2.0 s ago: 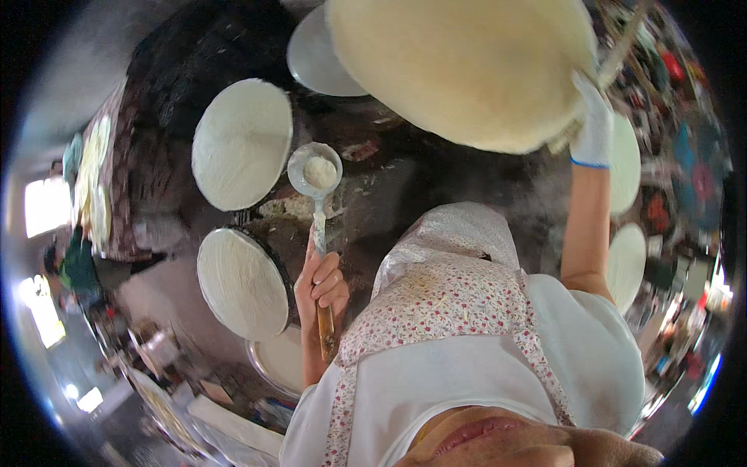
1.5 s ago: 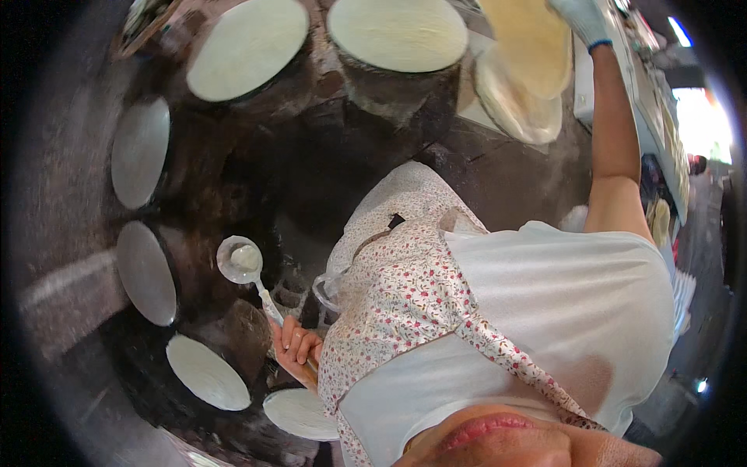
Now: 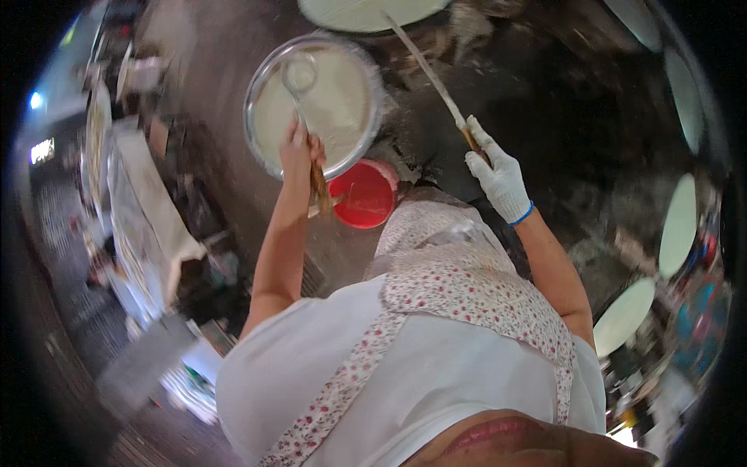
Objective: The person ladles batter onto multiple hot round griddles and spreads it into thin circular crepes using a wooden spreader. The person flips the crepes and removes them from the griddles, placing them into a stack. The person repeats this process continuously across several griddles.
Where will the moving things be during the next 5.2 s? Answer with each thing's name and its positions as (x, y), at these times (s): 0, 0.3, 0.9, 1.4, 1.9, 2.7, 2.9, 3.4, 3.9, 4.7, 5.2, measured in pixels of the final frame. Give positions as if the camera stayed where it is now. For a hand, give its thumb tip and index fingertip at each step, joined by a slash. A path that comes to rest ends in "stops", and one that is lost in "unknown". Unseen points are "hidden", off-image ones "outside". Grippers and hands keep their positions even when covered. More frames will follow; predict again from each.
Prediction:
metal ladle with wooden handle: (307, 131) (329, 164) (269, 157) (234, 212) (230, 191) (646, 33) (692, 83) (676, 117) (691, 93) (675, 56) (667, 38)
long flat spreader with wooden handle: (441, 91) (359, 121) (297, 134) (225, 181) (293, 67) (680, 155) (693, 187) (682, 173) (678, 147) (683, 128) (691, 145)
left hand: (307, 128)/(310, 118) (321, 158)/(319, 148) (260, 153)/(262, 163) (222, 208)/(218, 218) (227, 193)/(225, 190) (641, 25)/(640, 24) unknown
right hand: (472, 161)/(475, 128) (393, 145)/(384, 128) (343, 167)/(330, 142) (305, 208)/(268, 186) (368, 133)/(354, 91) (653, 189)/(663, 180) (674, 203)/(681, 200) (663, 180)/(668, 185) (662, 137)/(667, 148) (676, 127)/(675, 135) (681, 137)/(681, 140)

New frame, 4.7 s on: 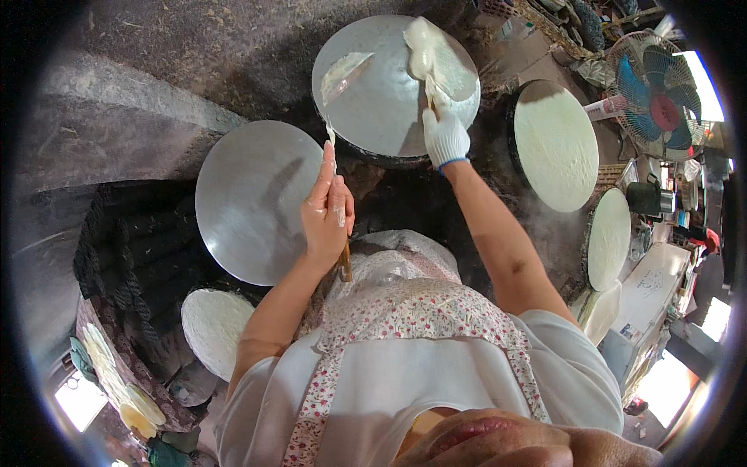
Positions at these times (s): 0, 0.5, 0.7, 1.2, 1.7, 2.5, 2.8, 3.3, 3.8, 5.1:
metal ladle with wooden handle: (334, 158) (308, 180) (311, 179) (319, 196) (354, 221) (389, 240) (383, 239) (324, 155) (389, 193) (285, 331)
long flat spreader with wooden handle: (430, 84) (455, 79) (410, 65) (440, 72) (387, 86) (401, 94) (383, 97) (404, 105) (423, 111) (411, 121)
left hand: (336, 180)/(328, 145) (322, 210)/(310, 174) (325, 215)/(311, 179) (338, 229)/(317, 196) (377, 246)/(347, 220) (412, 256)/(382, 236) (406, 257)/(378, 238) (338, 163)/(314, 145) (402, 216)/(386, 191) (315, 347)/(279, 332)
right hand: (433, 113)/(439, 103) (446, 107)/(446, 94) (425, 98)/(428, 83) (441, 103)/(440, 88) (417, 106)/(413, 98) (436, 102)/(424, 90) (426, 107)/(411, 98) (443, 100)/(434, 91) (477, 117)/(462, 105) (416, 164)/(415, 138)

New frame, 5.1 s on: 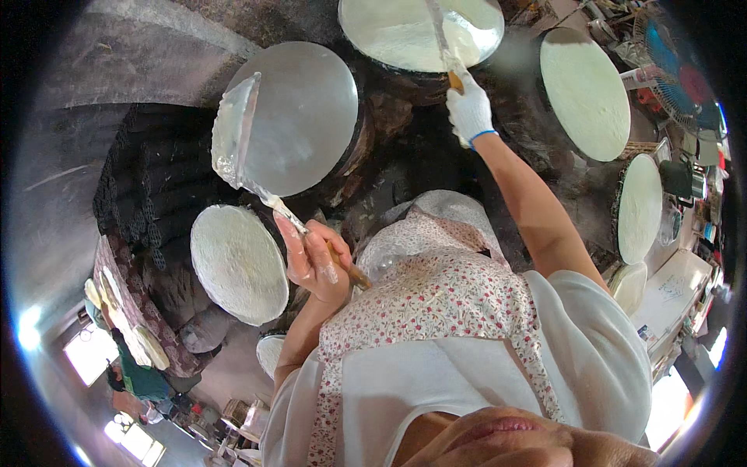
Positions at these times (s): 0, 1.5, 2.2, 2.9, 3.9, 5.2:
metal ladle with wooden handle: (282, 210) (384, 124) (396, 101) (434, 79) (294, 188) (241, 158)
long flat spreader with wooden handle: (444, 49) (490, 33) (499, 33) (470, 57) (473, 41) (335, 93)
left hand: (312, 238)/(274, 208) (413, 163)/(365, 118) (416, 138)/(384, 96) (430, 60)/(431, 60) (283, 190)/(290, 159) (246, 152)/(225, 140)
right hand: (448, 90)/(447, 67) (502, 69)/(498, 54) (499, 60)/(496, 52) (495, 90)/(491, 79) (482, 85)/(482, 73) (357, 127)/(357, 103)

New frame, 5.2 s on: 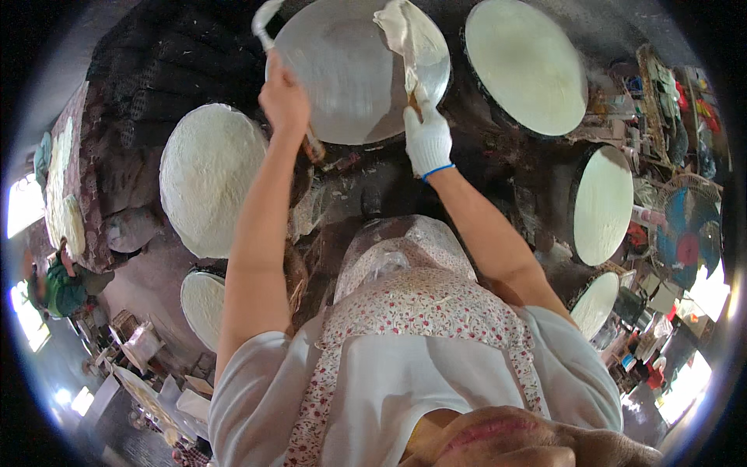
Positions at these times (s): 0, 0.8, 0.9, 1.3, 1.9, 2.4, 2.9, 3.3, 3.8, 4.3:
metal ladle with wooden handle: (282, 76) (277, 192) (278, 196) (280, 197) (303, 209) (328, 210) (336, 219) (342, 222) (282, 181) (303, 173)
long flat spreader with wooden handle: (412, 72) (419, 63) (406, 60) (376, 55) (398, 45) (338, 67) (379, 49) (370, 42) (322, 75) (350, 86)
left hand: (290, 73)/(277, 48) (291, 222)/(280, 189) (289, 225)/(277, 192) (294, 228)/(279, 196) (323, 242)/(299, 213) (350, 240)/(324, 213) (362, 242)/(333, 219) (366, 246)/(339, 221) (300, 194)/(276, 172) (313, 182)/(292, 159)
right hand: (413, 115)/(423, 94) (410, 95)/(417, 81) (406, 95)/(412, 82) (393, 87)/(395, 73) (401, 78)/(399, 64) (381, 89)/(370, 75) (402, 76)/(388, 65) (391, 69)/(382, 61) (371, 76)/(362, 69) (407, 93)/(389, 81)

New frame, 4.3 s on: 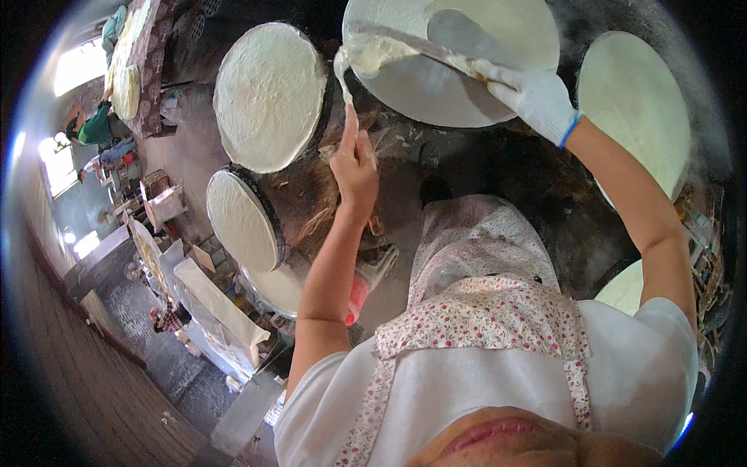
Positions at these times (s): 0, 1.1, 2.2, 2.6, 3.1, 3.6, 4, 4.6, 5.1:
metal ladle with wooden handle: (353, 123) (234, 230) (315, 241) (328, 258) (336, 258) (345, 235) (333, 232) (306, 217) (302, 218)
long flat spreader with wooden handle: (438, 53) (429, 86) (474, 107) (497, 102) (473, 117) (528, 113) (516, 92) (476, 78) (511, 52)
left hand: (360, 135)/(347, 105) (252, 260)/(236, 233) (317, 272)/(325, 239) (330, 281)/(337, 249) (340, 283)/(348, 252) (349, 270)/(356, 236) (333, 263)/(342, 232) (308, 248)/(317, 221) (304, 242)/(312, 216)
right hand: (496, 87)/(483, 65) (406, 127)/(414, 101) (474, 161)/(473, 142) (486, 135)/(482, 112) (488, 176)/(487, 152) (515, 169)/(527, 149) (513, 134)/(516, 108) (479, 123)/(487, 107) (514, 94)/(520, 86)

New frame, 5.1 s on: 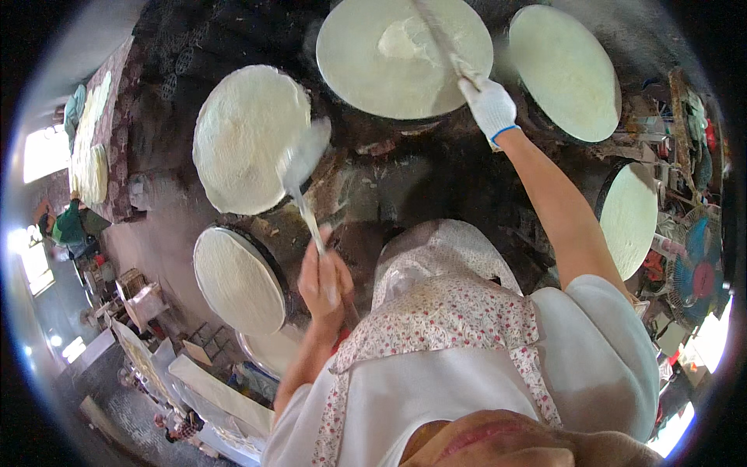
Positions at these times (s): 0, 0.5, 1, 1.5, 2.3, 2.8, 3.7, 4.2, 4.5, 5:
metal ladle with wooden handle: (315, 231) (361, 107) (337, 153) (264, 209) (263, 150) (235, 189) (223, 231) (263, 285) (279, 329) (301, 397)
long flat spreader with wooden handle: (447, 49) (437, 79) (497, 104) (470, 84) (287, 126) (296, 130) (286, 126) (267, 144) (268, 149) (263, 250)
left hand: (324, 254)/(324, 229) (357, 92)/(366, 98) (322, 129)/(331, 129) (254, 198)/(256, 194) (252, 151)/(250, 149) (221, 184)/(225, 192) (209, 220)/(209, 231) (256, 288)/(247, 268) (271, 331)/(262, 311) (296, 399)/(288, 388)
right hand: (461, 79)/(462, 75) (467, 110)/(466, 96) (483, 94)/(480, 77) (475, 109)/(474, 95) (325, 138)/(317, 124) (342, 137)/(324, 123) (323, 130)/(311, 121) (293, 148)/(282, 138) (284, 147)/(278, 136) (302, 262)/(287, 263)

